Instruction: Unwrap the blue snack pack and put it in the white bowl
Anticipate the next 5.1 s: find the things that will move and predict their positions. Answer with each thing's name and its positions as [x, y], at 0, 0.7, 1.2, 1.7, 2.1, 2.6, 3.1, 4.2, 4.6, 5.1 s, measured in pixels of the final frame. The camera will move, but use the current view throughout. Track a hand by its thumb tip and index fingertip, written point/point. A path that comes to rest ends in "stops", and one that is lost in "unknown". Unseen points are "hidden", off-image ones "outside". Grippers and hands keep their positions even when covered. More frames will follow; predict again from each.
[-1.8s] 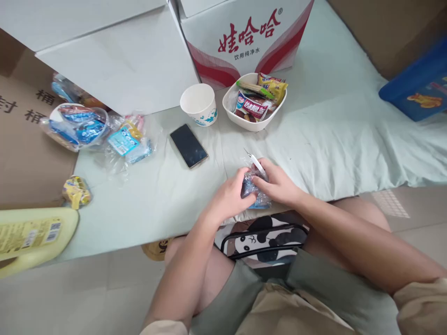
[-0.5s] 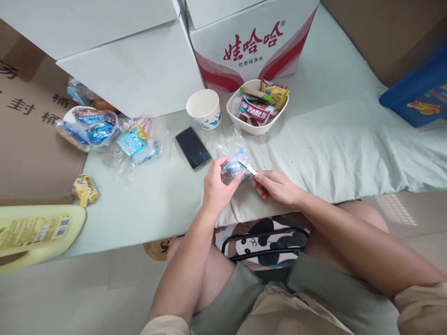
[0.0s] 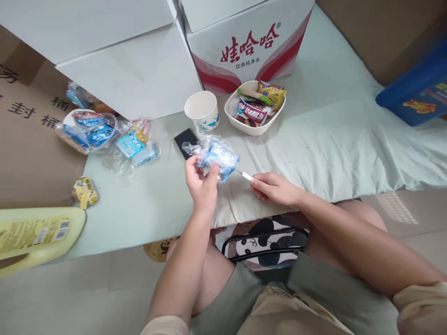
blue snack pack: [220, 159] [220, 161] [239, 170] [242, 174] [243, 173] [240, 175] [243, 178] [237, 180] [237, 183] [238, 183]
clear plastic wrap: [213, 155] [214, 157] [236, 164] [239, 167] [240, 169] [240, 169] [244, 173] [235, 172] [236, 181] [237, 182]
white utility knife: [249, 177] [257, 166] hidden hidden hidden [256, 168] stops
left hand: [216, 162]/[202, 156] [212, 162]/[202, 159] [238, 174]/[229, 164] [238, 173]/[222, 159] [240, 173]/[223, 159] [238, 175]/[232, 165] [241, 181]/[240, 172] [235, 171]/[230, 163] [222, 172]/[215, 159] [213, 168]/[214, 171]
right hand: [248, 183]/[258, 194] [263, 172]/[256, 168] [257, 179]/[250, 172] [260, 176]/[255, 179] [264, 175]/[258, 170] [260, 180]/[257, 182] [255, 191]/[252, 193] [251, 189]/[240, 177] [264, 175]/[257, 175] [270, 178]/[263, 182]

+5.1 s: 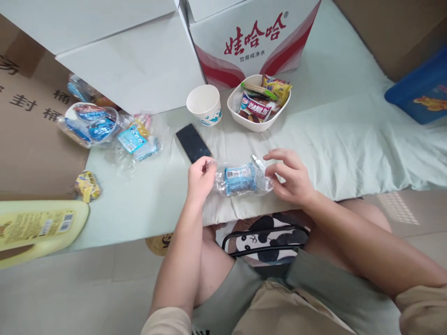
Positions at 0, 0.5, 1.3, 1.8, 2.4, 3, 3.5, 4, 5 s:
blue snack pack: [240, 180] [238, 179] [239, 179] [239, 179] [242, 179] [241, 179] [244, 183] [245, 183] [377, 100]
clear plastic wrap: [239, 179] [231, 178] [233, 178] [232, 179] [237, 181] [234, 179] [233, 181] [233, 181] [252, 175]
left hand: [215, 164]/[216, 167] [216, 161]/[214, 166] [219, 161]/[217, 165] [224, 163]/[223, 167] [231, 168]/[231, 170] [218, 159]/[219, 165] [218, 151]/[224, 166] [224, 153]/[230, 167] [224, 148]/[227, 162]
right hand: [272, 175]/[265, 179] [255, 189]/[245, 179] [259, 182]/[257, 185] [255, 189]/[249, 188] [252, 192]/[252, 194] [258, 183]/[256, 189] [247, 191]/[244, 177] [251, 192]/[238, 178] [333, 127]/[319, 116]

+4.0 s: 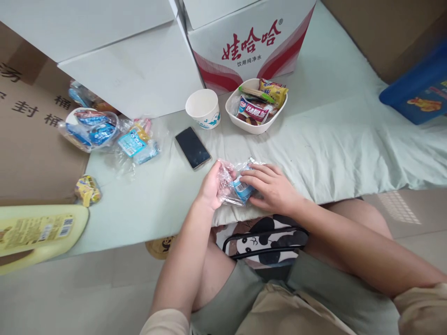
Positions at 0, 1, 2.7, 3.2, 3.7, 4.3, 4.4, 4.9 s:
blue snack pack: [244, 185] [365, 104] [264, 82] [361, 19] outside outside outside hidden
clear plastic wrap: [233, 183] [251, 177] [253, 180] [255, 182] [255, 182] [250, 185] [245, 186] [240, 176]
white bowl of snacks: [256, 106] [256, 106] [267, 106] [344, 49] [322, 4] [322, 4] [322, 4] hidden
left hand: [222, 155]/[229, 169] [223, 151]/[226, 164] [223, 154]/[227, 166] [230, 153]/[232, 165] [228, 154]/[231, 166] [217, 178]/[215, 166] [217, 175]/[211, 165] [206, 156]/[197, 152]
right hand: [250, 194]/[237, 181] [328, 129]/[315, 118] [285, 117]/[281, 115] [345, 72]/[348, 71] unknown

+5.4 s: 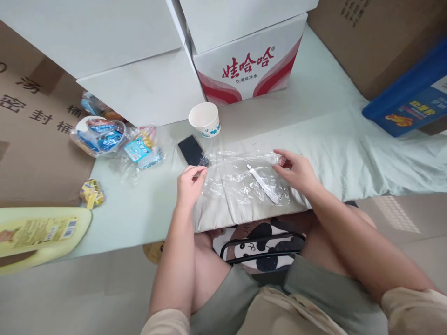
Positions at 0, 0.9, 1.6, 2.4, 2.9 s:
clear plastic wrap: [241, 181] [255, 217] [244, 175] [245, 181] [245, 185]
left hand: [207, 173]/[207, 169] [223, 166]/[225, 174] [232, 173]/[229, 171] [239, 181]/[240, 174] [227, 181]/[230, 178]
right hand: [273, 164]/[271, 155] [249, 203]/[244, 191] [259, 172]/[252, 164] [255, 178]/[256, 162] [267, 167]/[264, 177]

